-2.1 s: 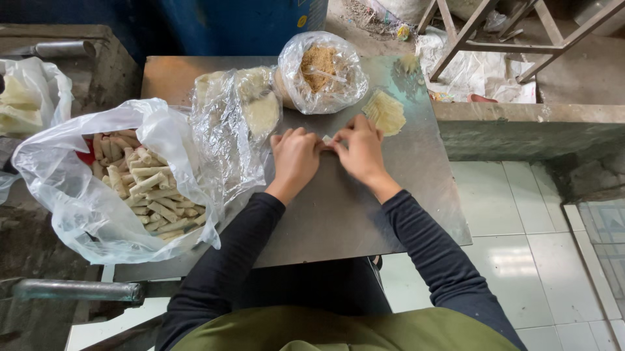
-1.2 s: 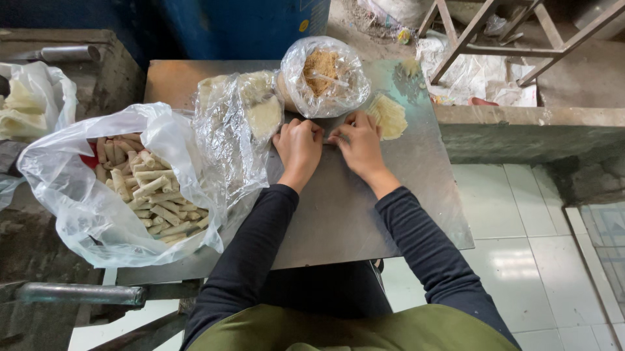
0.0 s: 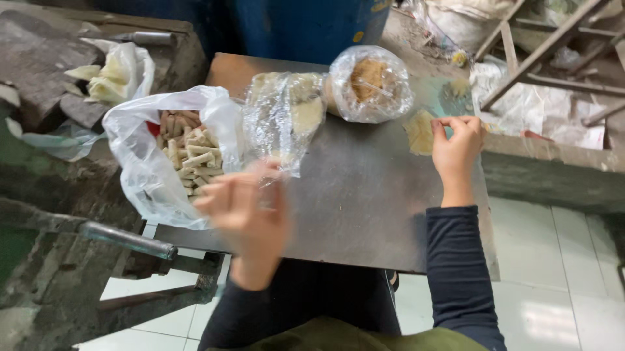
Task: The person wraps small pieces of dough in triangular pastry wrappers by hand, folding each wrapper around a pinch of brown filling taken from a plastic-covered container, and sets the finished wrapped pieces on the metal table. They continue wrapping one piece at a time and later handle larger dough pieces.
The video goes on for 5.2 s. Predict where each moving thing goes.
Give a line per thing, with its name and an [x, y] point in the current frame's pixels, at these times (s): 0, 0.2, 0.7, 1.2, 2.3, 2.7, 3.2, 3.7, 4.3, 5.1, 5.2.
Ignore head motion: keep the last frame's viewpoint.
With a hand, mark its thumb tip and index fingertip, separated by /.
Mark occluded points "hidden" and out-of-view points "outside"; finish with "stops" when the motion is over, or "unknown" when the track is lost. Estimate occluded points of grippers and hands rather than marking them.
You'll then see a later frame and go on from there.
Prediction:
small rolled pastry: [269, 174] [175, 122] hidden hidden hidden hidden hidden hidden hidden hidden hidden
triangular pastry wrapper: hidden hidden hidden hidden [370, 176] [368, 167] [360, 180] [354, 185] stops
triangular pastry wrapper: hidden hidden hidden hidden hidden [373, 171] [397, 143] [379, 165] stops
triangular pastry wrapper: hidden hidden [433, 125] [453, 137] [421, 169] stops
small clear plastic spoon: hidden hidden hidden hidden hidden hidden hidden [391, 103] [385, 88] [402, 96] [406, 116]
left hand: [280, 179]/[267, 171] [171, 131]/[167, 130] [394, 159]/[396, 155] [429, 140]/[423, 132] [359, 167]/[358, 167] [358, 166]/[359, 162] [338, 173]/[342, 170] [343, 178]/[339, 184] [343, 179]/[338, 176] [336, 183]/[334, 180] [337, 184]/[335, 180]
right hand: [432, 125]/[437, 126] [427, 133]/[431, 128] [427, 148]/[426, 143] [451, 128]/[454, 128] [365, 186]/[375, 169] [374, 172]/[373, 168] [403, 147]/[403, 143] [403, 123]/[409, 118] [382, 83]/[384, 81] [442, 100]/[431, 96] [457, 126]/[443, 124]

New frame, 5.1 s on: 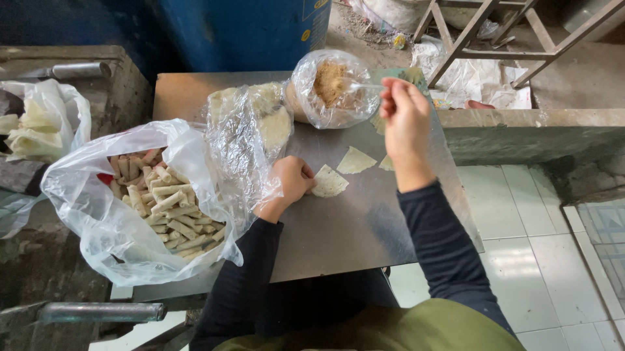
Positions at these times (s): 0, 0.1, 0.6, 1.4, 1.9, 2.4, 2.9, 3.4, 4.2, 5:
triangular pastry wrapper: [329, 182] [329, 182] [330, 181] [331, 181] [334, 180] [332, 179] [328, 177] [325, 173] stops
small clear plastic spoon: [359, 86] [367, 104] [343, 178] [353, 188] [345, 101] hidden hidden hidden hidden hidden
left hand: [312, 182]/[310, 180] [314, 183]/[311, 179] [314, 182]/[311, 174] [316, 179]/[313, 173] [324, 182]/[320, 173] [323, 185]/[321, 181] [324, 190]/[321, 186] [323, 181]/[318, 176] [322, 176]/[317, 173] [320, 176]/[319, 172]
right hand: [398, 83]/[386, 81] [416, 106]/[403, 106] [369, 176]/[361, 176] [378, 203]/[366, 196] [347, 123]/[348, 103] [347, 181]/[351, 177] [334, 189]/[331, 181] [331, 175]/[329, 173] [329, 172]/[334, 169] [331, 179]/[331, 173]

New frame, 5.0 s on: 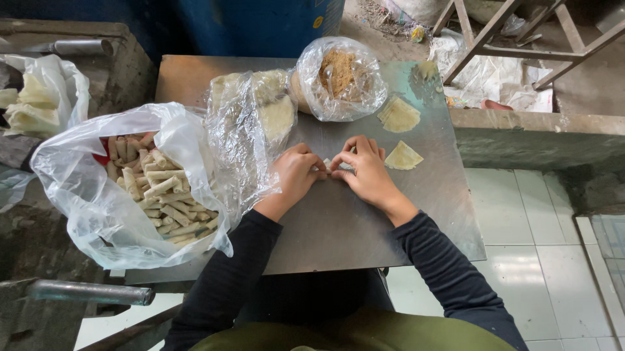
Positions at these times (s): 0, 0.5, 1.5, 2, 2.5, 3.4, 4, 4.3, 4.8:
triangular pastry wrapper: [327, 168] [327, 165] [329, 152] [142, 148] hidden hidden hidden hidden hidden
triangular pastry wrapper: hidden hidden [344, 160] [313, 171] [333, 168] stops
small clear plastic spoon: hidden hidden hidden hidden [325, 85] [342, 65] [359, 143] [347, 166] [339, 183]
left hand: [322, 173]/[321, 169] [318, 166]/[320, 165] [332, 153]/[327, 151] [141, 152]/[133, 159] [322, 173]/[311, 170] [321, 166]/[316, 152] [317, 174]/[313, 151] [317, 173]/[311, 150] [324, 173]/[311, 151]
right hand: [333, 177]/[333, 171] [332, 170]/[333, 165] [349, 161]/[352, 159] [316, 168]/[319, 160] [337, 98]/[327, 88] [348, 55]/[344, 62] [398, 133]/[386, 136] [376, 161]/[365, 161] [361, 202]/[346, 194]

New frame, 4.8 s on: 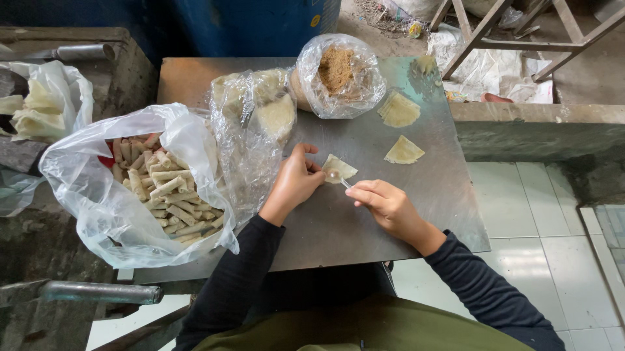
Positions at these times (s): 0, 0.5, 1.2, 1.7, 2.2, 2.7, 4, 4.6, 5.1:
triangular pastry wrapper: [338, 170] [340, 170] [339, 168] [342, 169] [340, 168] [334, 165] [333, 164] [332, 160] [331, 158]
small clear plastic spoon: [343, 181] [368, 158] hidden hidden hidden hidden hidden hidden hidden
left hand: [327, 173]/[313, 151] [327, 168]/[317, 153] [334, 175]/[324, 167] [335, 185]/[330, 176] [334, 185]/[331, 179] [334, 182]/[329, 182] [327, 173]/[324, 170] [328, 167]/[324, 165] [325, 161]/[322, 161]
right hand: [365, 200]/[350, 192] [392, 170]/[386, 164] [356, 171]/[361, 162] [355, 168]/[359, 166] [356, 172]/[360, 169] [344, 179]/[341, 169] [337, 167]/[338, 163] [339, 164]/[341, 161] [336, 158]/[341, 155]

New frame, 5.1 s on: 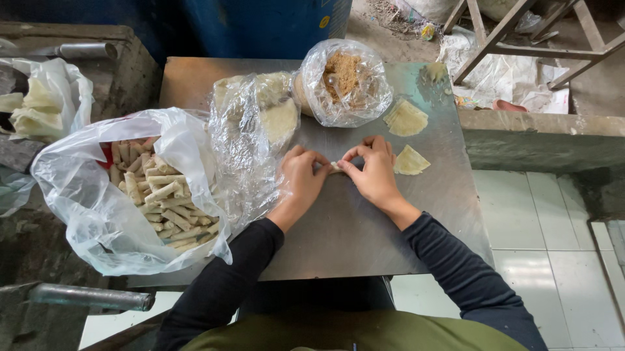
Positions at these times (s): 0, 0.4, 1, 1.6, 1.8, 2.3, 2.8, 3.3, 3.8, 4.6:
triangular pastry wrapper: [334, 167] [336, 165] [333, 163] [153, 170] hidden hidden hidden hidden hidden hidden
triangular pastry wrapper: [411, 161] [411, 161] [411, 161] [378, 157] [351, 176] [367, 172] stops
small clear plastic spoon: hidden hidden hidden hidden hidden hidden hidden [342, 94] [341, 64] [357, 78]
left hand: [328, 167]/[326, 167] [325, 169]/[325, 169] [337, 169]/[328, 161] [170, 171]/[144, 162] [186, 170]/[143, 143] [353, 221]/[390, 162] [400, 219]/[411, 211] [359, 180]/[342, 174] [353, 167]/[347, 165] [344, 167]/[342, 156]
right hand: [340, 165]/[345, 162] [342, 165]/[342, 161] [364, 148]/[374, 141] [376, 158]/[381, 155] [355, 173]/[357, 168] [415, 185]/[391, 136] [517, 159]/[524, 152] [356, 114]/[344, 96] [345, 64]/[340, 54] [367, 63]/[359, 66]

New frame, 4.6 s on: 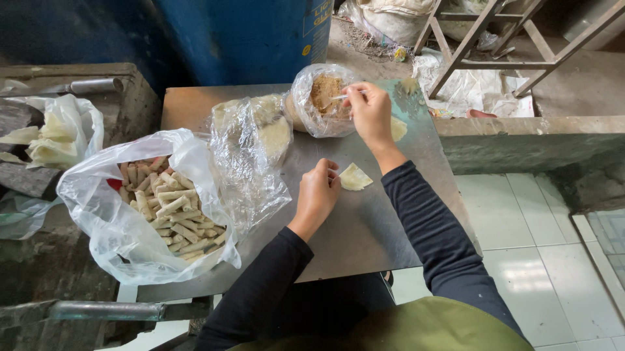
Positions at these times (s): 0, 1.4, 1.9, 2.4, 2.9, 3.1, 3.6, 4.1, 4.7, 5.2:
small clear plastic spoon: [341, 97] [356, 193] [370, 189] [343, 93] hidden hidden hidden hidden hidden hidden
left hand: [336, 177]/[333, 167] [333, 185]/[328, 174] [334, 186]/[328, 175] [336, 183]/[337, 176] [340, 185]/[338, 176] [343, 187]/[339, 176] [343, 184]/[340, 176] [345, 187]/[341, 180] [344, 189]/[342, 187] [337, 182]/[340, 181]
right hand: [348, 83]/[341, 87] [371, 206]/[364, 198] [386, 202]/[382, 195] [357, 105]/[354, 95] [368, 178]/[371, 172] [366, 186]/[371, 181] [360, 187]/[360, 180] [360, 193]/[351, 185] [355, 188]/[351, 183] [350, 181]/[351, 175]

